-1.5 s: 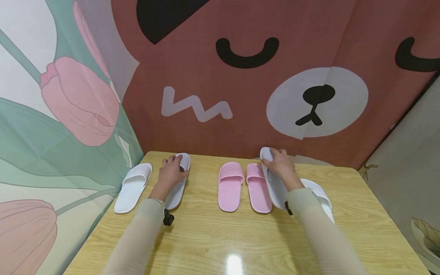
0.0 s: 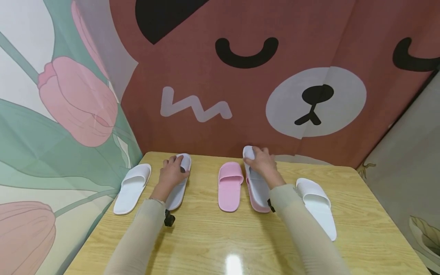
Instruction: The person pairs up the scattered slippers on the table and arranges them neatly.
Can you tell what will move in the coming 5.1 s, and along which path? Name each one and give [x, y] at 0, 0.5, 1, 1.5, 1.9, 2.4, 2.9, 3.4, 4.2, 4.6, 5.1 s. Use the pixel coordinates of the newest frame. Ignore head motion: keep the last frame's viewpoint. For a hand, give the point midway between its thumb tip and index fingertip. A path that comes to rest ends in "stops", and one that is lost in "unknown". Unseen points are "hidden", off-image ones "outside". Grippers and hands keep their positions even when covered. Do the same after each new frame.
gray slipper: [256, 178] [249, 178] [244, 176] [241, 177] [235, 177] [229, 177] [223, 178] [219, 179] [211, 181] [208, 182] [204, 182]
right hand: [251, 152] [243, 152] [238, 151] [235, 152] [230, 152] [223, 152] [218, 153] [214, 154] [206, 157] [204, 159] [200, 158]

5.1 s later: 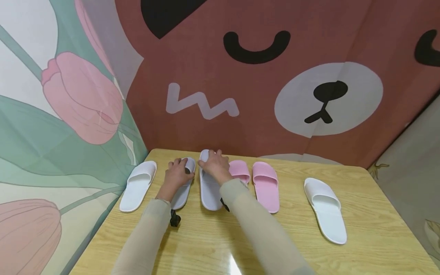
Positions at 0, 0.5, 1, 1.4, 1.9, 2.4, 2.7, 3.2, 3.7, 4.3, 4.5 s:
right hand: [206, 157] [205, 159] [206, 161] [205, 162] [205, 164] [205, 165] [205, 164] [205, 165] [210, 161] [213, 158] [215, 158]

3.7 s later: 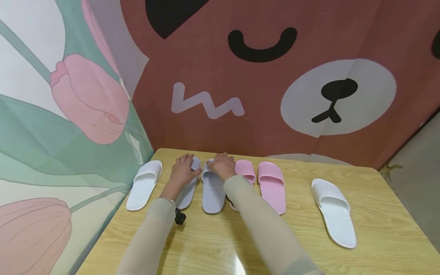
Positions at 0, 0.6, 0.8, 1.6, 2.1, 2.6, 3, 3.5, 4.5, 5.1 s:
left hand: [198, 162] [203, 161] [203, 161] [200, 160] [197, 160] [193, 162] [191, 162] [188, 162] [179, 164] [174, 165]
right hand: [215, 161] [218, 158] [220, 158] [226, 154] [230, 153] [235, 153] [239, 152] [244, 150] [258, 153] [267, 155]

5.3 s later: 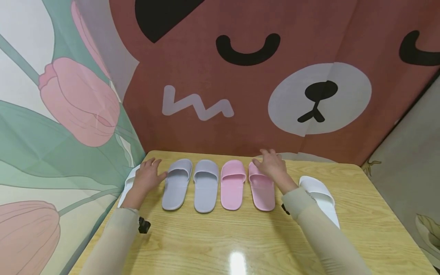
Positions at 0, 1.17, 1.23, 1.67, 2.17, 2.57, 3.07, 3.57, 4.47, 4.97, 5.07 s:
white slipper: [129, 185] [129, 185] [129, 185] [129, 185] [129, 185] [129, 185] [129, 185] [129, 185] [139, 184] stops
white slipper: [323, 203] [323, 203] [323, 203] [323, 203] [323, 203] [323, 203] [323, 203] [323, 203] [312, 203] stops
left hand: [165, 166] [157, 168] [157, 168] [156, 170] [155, 171] [154, 172] [152, 173] [150, 173] stops
right hand: [259, 155] [274, 158] [275, 158] [280, 161] [284, 164] [290, 167] [296, 170] [302, 173] [309, 180] stops

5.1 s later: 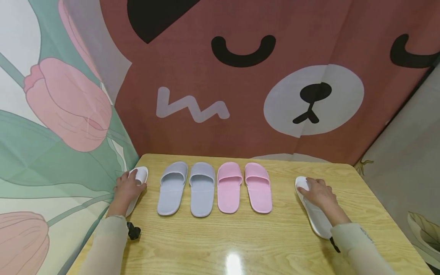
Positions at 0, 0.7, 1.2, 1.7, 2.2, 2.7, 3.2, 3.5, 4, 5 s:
white slipper: [133, 191] [134, 191] [134, 191] [135, 191] [137, 189] [138, 187] [139, 187] [140, 187] [141, 187] [147, 186]
white slipper: [313, 208] [312, 207] [314, 208] [318, 210] [320, 209] [322, 207] [321, 204] [322, 203] [324, 202] [329, 202]
left hand: [141, 178] [141, 179] [141, 179] [141, 177] [143, 173] [145, 172] [145, 172] [146, 171] [148, 170] [153, 168]

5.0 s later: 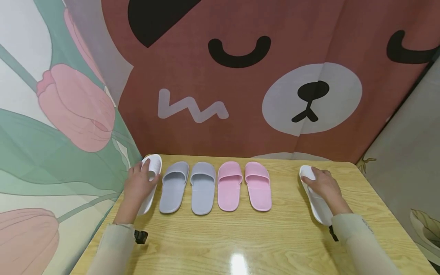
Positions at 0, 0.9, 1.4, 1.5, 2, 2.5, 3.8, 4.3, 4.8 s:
white slipper: [148, 184] [157, 184] [161, 183] [162, 184] [168, 184] [175, 183] [199, 184] [206, 184] [213, 185]
left hand: [154, 168] [163, 168] [168, 168] [170, 168] [176, 167] [182, 168] [208, 168] [216, 168] [222, 169]

